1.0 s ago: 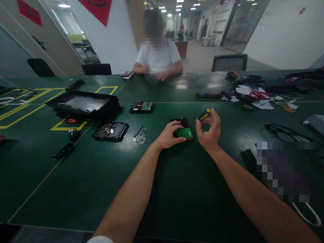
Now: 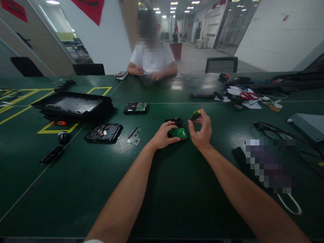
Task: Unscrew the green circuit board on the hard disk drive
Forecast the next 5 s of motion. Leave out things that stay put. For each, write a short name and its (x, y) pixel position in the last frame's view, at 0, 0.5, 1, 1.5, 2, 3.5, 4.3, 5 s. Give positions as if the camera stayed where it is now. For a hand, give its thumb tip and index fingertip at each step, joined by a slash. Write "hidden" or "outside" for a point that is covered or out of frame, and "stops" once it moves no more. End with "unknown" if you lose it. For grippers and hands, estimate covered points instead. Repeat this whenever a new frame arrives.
black and yellow screwdriver: (194, 116) (196, 117) (195, 117) (195, 116) (195, 116) (187, 111) (188, 113) (189, 113)
right hand: (190, 122)/(201, 109) (192, 122)/(203, 109) (192, 122)/(202, 109) (192, 122)/(203, 109) (192, 122)/(202, 109) (189, 107)/(186, 104) (191, 106)/(188, 106) (189, 106)/(186, 108)

